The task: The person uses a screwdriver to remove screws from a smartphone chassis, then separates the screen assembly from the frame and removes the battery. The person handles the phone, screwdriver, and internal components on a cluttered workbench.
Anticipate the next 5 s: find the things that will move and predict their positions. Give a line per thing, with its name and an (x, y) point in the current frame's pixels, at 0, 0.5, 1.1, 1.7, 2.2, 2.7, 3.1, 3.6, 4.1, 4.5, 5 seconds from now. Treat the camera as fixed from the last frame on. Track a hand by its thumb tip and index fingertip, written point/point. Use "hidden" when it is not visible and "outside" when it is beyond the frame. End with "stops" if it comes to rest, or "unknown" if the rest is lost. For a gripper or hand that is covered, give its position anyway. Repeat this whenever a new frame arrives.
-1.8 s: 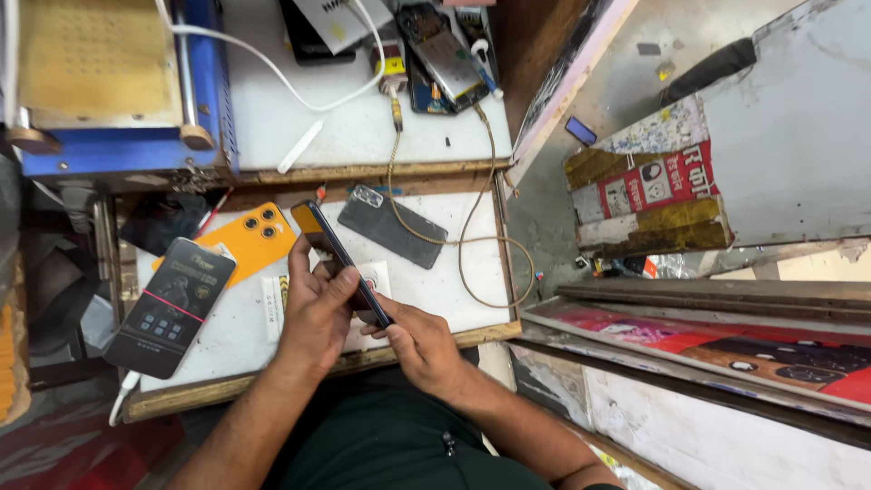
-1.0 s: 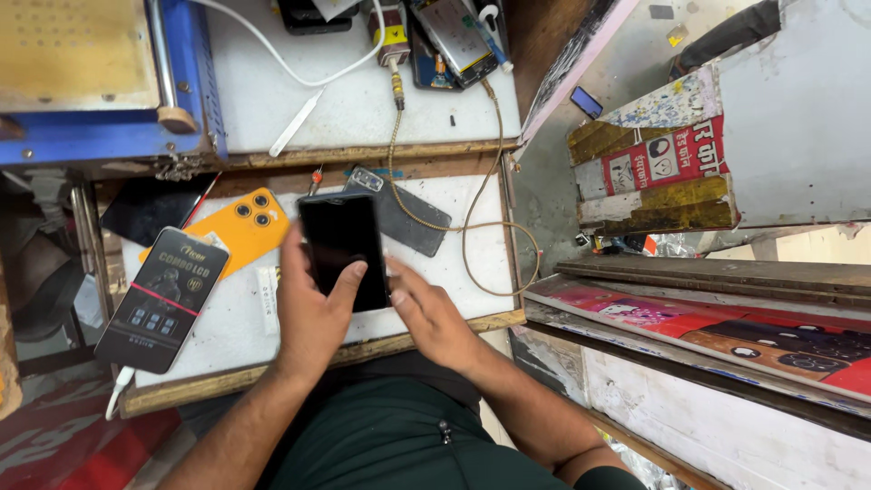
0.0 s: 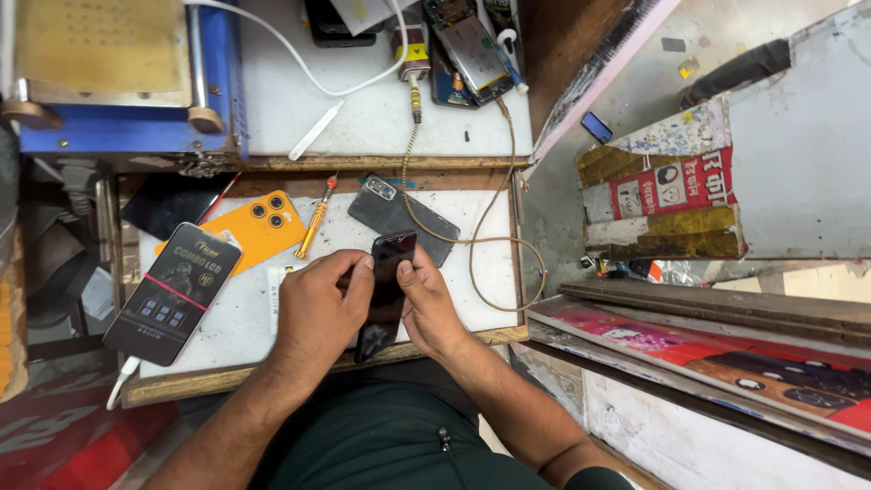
black smartphone: (385, 297) (384, 312) (384, 313) (383, 311) (381, 319) (383, 314) (388, 312) (390, 302) (390, 319) stops
small metal ejector pin: hidden hidden (179, 158) (270, 280) (354, 282) (331, 285) (377, 277) (369, 287) (374, 290) (361, 283) hidden
left hand: (369, 261)/(368, 258) (203, 165)/(161, 144) (193, 130)/(156, 124) (256, 254)/(278, 252) (347, 282)/(350, 269) (322, 269)/(318, 267) (372, 288)/(371, 270) (372, 292)/(372, 274) (372, 287)/(382, 278) (354, 290)/(359, 274) (244, 187)/(235, 186)
right hand: (406, 262)/(384, 245) (399, 271)/(375, 254) (398, 271)/(374, 257) (393, 272)/(370, 256) (390, 279)/(372, 272) (394, 274)/(373, 257) (402, 274)/(386, 264) (399, 277)/(389, 262) (403, 286)/(387, 273) (394, 284)/(381, 269) (396, 279)/(376, 261)

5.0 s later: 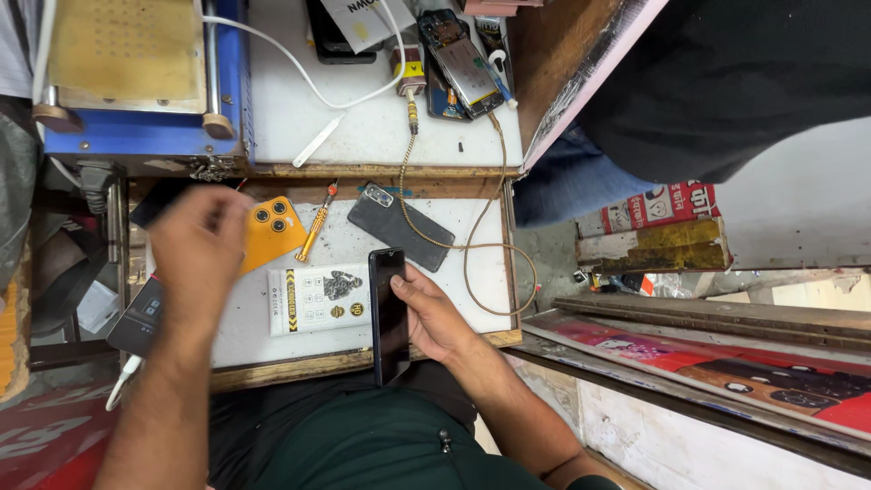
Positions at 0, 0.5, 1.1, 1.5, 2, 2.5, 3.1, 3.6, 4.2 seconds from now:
black smartphone: (389, 317) (414, 302) (438, 292) (442, 292) (454, 274) (321, 292) (317, 283) (323, 287) (339, 251)
left hand: (252, 189)/(242, 188) (388, 255)/(393, 252) (421, 237)/(421, 241) (429, 236)/(430, 239) (412, 281)/(404, 252) (277, 276)/(334, 250) (290, 261)/(322, 239) (302, 270)/(325, 236) (342, 256)/(292, 204)
right hand: (394, 279)/(374, 263) (415, 270)/(411, 252) (438, 257)/(432, 244) (442, 257)/(437, 242) (486, 264)/(481, 242) (337, 343)/(346, 319) (467, 263)/(466, 235) (471, 250)/(475, 245) (386, 305)/(374, 284)

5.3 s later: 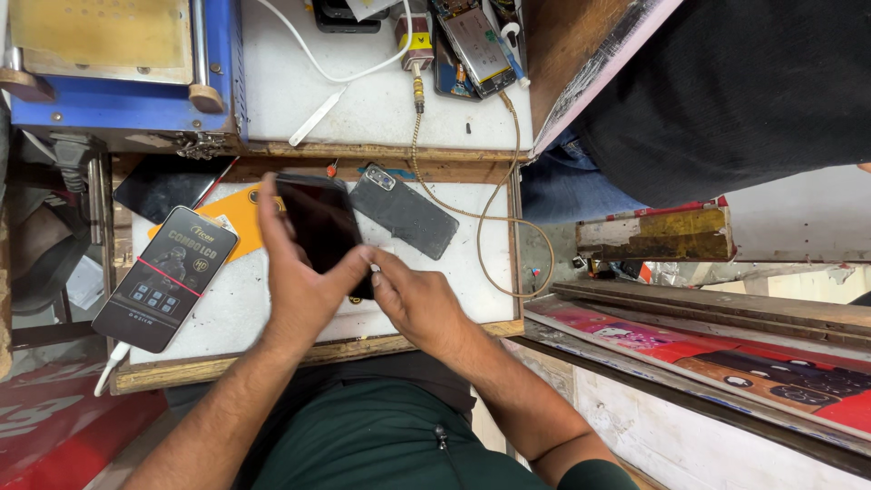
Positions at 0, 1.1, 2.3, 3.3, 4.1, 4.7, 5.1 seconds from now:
black smartphone: (324, 231) (375, 260) (348, 269) (364, 267) (369, 239) (371, 257) (371, 255)
left hand: (369, 254)/(281, 180) (375, 280)/(351, 226) (333, 232)/(314, 231) (359, 271)/(367, 249) (393, 276)/(318, 188) (382, 283)/(335, 207) (365, 282)/(351, 213)
right hand: (377, 278)/(374, 245) (422, 266)/(410, 248) (405, 285)/(398, 269) (386, 290)/(369, 257) (404, 243)/(399, 227) (414, 257)/(403, 242) (422, 268)/(407, 250)

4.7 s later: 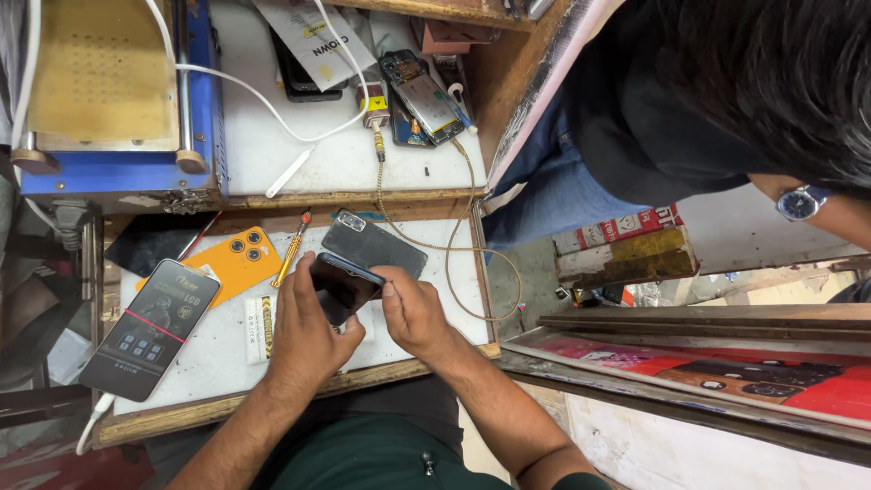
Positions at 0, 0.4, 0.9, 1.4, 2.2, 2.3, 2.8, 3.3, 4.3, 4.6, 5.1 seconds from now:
black smartphone: (343, 287) (344, 287) (350, 294) (347, 297) (325, 320) (321, 321) (320, 323) (320, 323) (355, 305) (363, 306) (366, 317)
phone back frame with silver panel: hidden hidden hidden (348, 297) (326, 320) (322, 321) (321, 323) (320, 323) (355, 304) (355, 300) (335, 298)
left hand: (356, 312)/(307, 243) (340, 313)/(321, 247) (338, 310)/(339, 254) (336, 308)/(350, 279) (320, 364)/(318, 317) (319, 365)/(317, 317) (320, 367)/(316, 314) (321, 364)/(317, 315) (358, 343)/(351, 300) (353, 342)/(350, 305) (328, 332)/(329, 300)
right hand: (382, 284)/(372, 272) (392, 295)/(378, 280) (403, 298)/(386, 284) (399, 262)/(372, 253) (370, 293)/(364, 279) (368, 309)/(360, 300) (359, 317)/(350, 305) (362, 303)/(354, 287) (391, 281)/(395, 254) (395, 282)/(392, 252) (402, 284)/(394, 254)

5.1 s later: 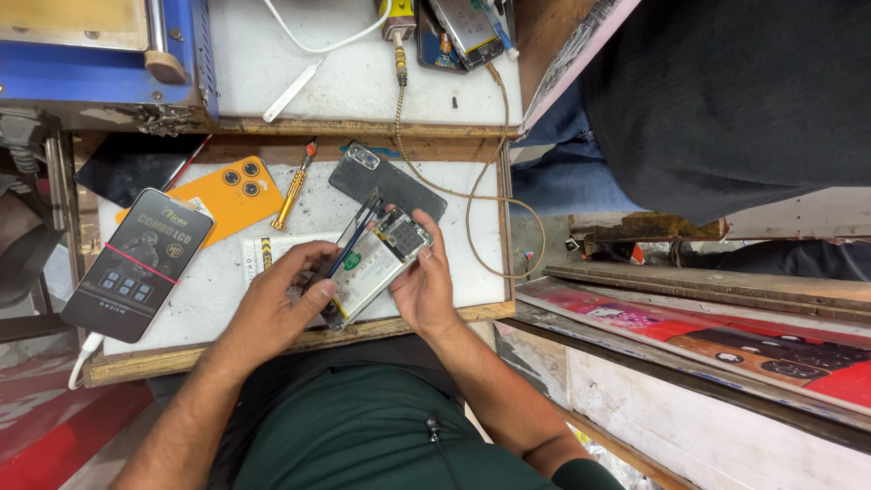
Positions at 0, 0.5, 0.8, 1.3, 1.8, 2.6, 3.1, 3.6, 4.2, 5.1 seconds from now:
black smartphone: (377, 268) (378, 272) (409, 285) (345, 260) (328, 264) stops
phone back frame with silver panel: (343, 245) (335, 243) (391, 191) (374, 188) stops
small black motherboard cover: (406, 237) (408, 234) (440, 250) (373, 239) (367, 251) (373, 261) stops
left hand: (335, 283)/(336, 247) (337, 271)/(332, 222) (365, 213)/(385, 180) (335, 315)/(343, 243) (309, 307)/(334, 240) (313, 307)/(332, 243) stops
right hand: (420, 235)/(412, 199) (435, 231)/(423, 207) (468, 250)/(456, 230) (396, 232)/(381, 208) (349, 281)/(365, 262) (373, 291)/(357, 237) (375, 289)/(351, 246) (382, 294)/(352, 247) (383, 292)/(352, 252) (369, 291)/(367, 249)

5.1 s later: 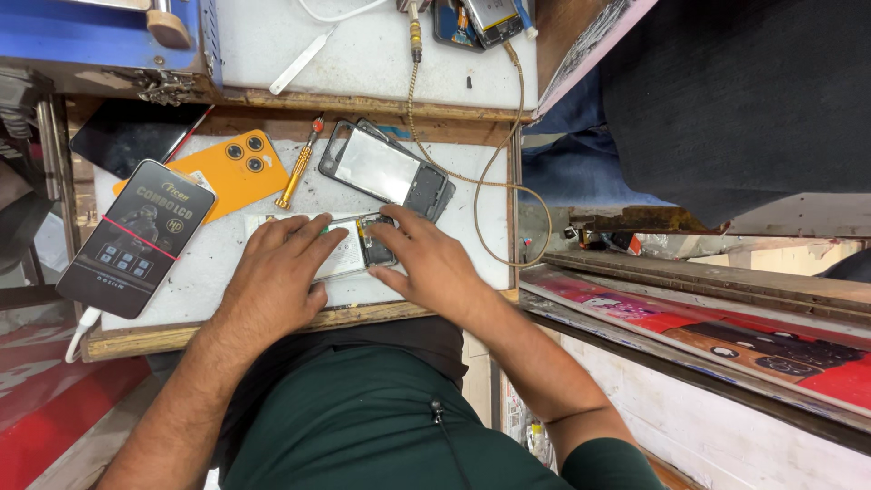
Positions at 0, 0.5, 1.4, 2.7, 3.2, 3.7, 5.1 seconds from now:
small black motherboard cover: (378, 242) (373, 234) (377, 248) (429, 192) stops
left hand: (317, 287)/(340, 230) (315, 254)/(310, 193) (336, 275)/(333, 235) (343, 274)/(336, 227) (360, 268)/(359, 254) (355, 269)/(355, 260) (354, 275)/(354, 258)
right hand: (375, 275)/(374, 232) (372, 273)/(365, 239) (380, 273)/(383, 223) (446, 194)/(453, 169) (384, 274)/(384, 253) (384, 273)/(382, 254) (378, 288)/(370, 259)

